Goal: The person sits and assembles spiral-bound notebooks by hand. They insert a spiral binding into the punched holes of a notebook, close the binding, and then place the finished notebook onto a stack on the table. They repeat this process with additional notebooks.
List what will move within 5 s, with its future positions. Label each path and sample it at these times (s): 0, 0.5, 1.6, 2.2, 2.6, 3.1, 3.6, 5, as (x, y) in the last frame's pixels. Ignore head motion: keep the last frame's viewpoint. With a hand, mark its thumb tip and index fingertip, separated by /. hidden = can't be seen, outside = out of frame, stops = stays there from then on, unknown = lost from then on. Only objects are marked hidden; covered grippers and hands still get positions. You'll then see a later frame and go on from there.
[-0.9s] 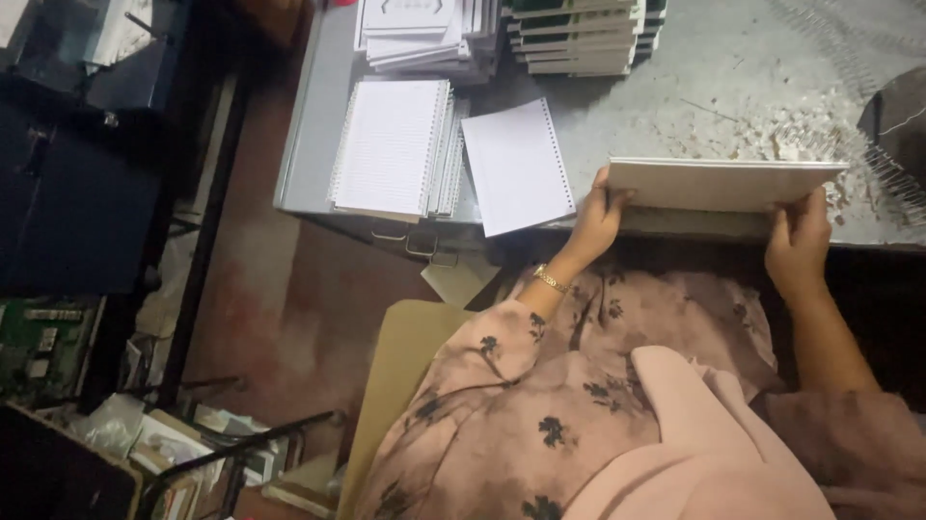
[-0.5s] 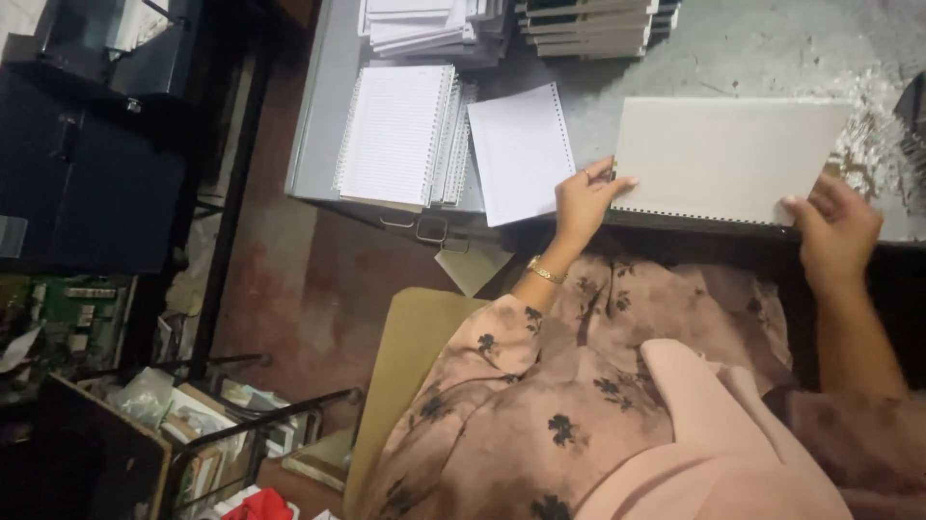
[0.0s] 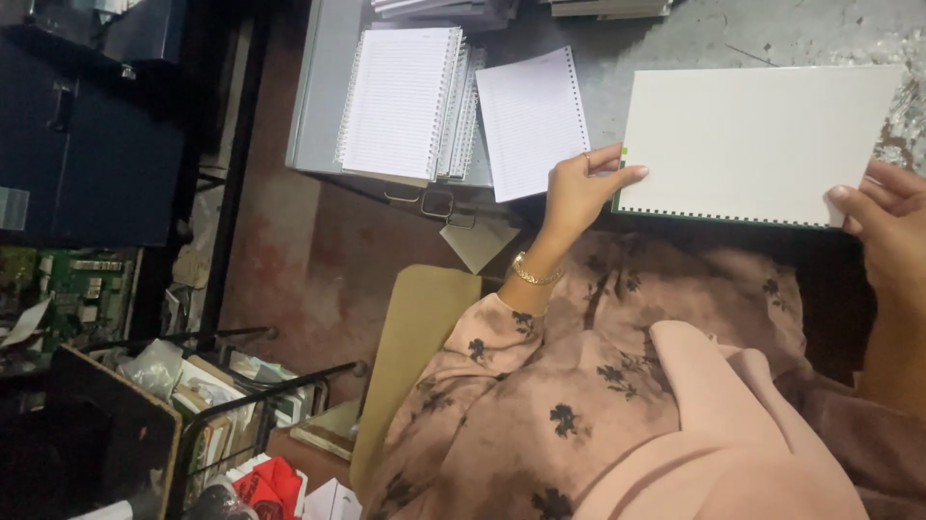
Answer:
white punched notebook covers with green edge: (754, 147) (759, 145) (761, 147) (759, 146) (758, 148) (758, 147) (720, 172) (715, 181)
left hand: (644, 172)/(622, 147) (641, 170)/(620, 146) (640, 170)/(618, 147) (638, 173)/(619, 146) (638, 174)/(618, 147) (639, 175)/(619, 145) (641, 183)/(618, 163) (518, 196)/(523, 214)
right hand: (835, 188)/(851, 160) (843, 192)/(873, 165) (844, 195)/(865, 166) (843, 194)/(865, 166) (836, 198)/(858, 164) (839, 198)/(860, 166) (789, 207)/(811, 195) (814, 186)/(833, 197)

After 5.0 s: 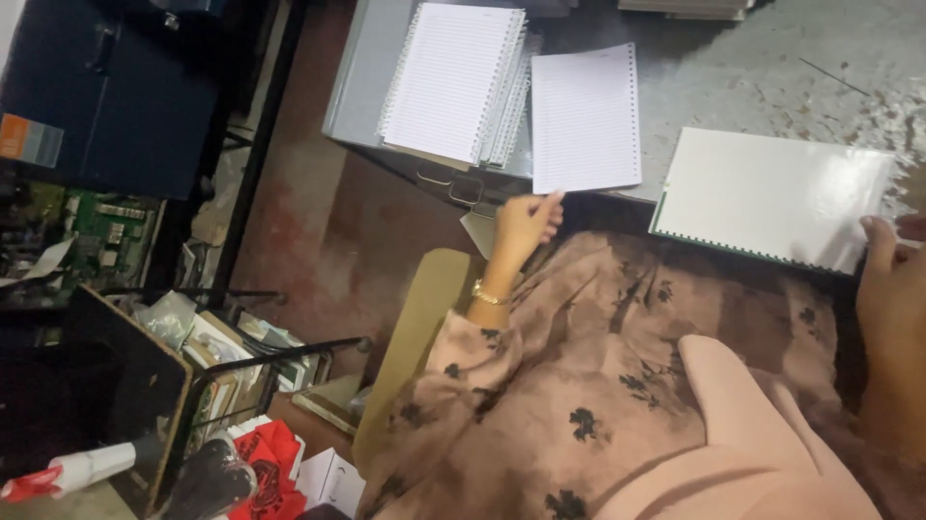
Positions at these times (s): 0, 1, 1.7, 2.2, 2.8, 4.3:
bundle of punched lined pages: (586, 120) (609, 194) (699, 184) (751, 76) (747, 63) (709, 293)
left hand: (561, 192)/(563, 211) (534, 175)/(536, 158) (610, 202)/(602, 164) (643, 87)/(645, 62) (642, 83)/(642, 62) (564, 234)/(575, 234)
right hand: (875, 217)/(893, 231) (815, 120)/(707, 154) (786, 203)/(795, 176) (825, 97)/(842, 69) (819, 99)/(826, 85) (819, 370)/(869, 316)

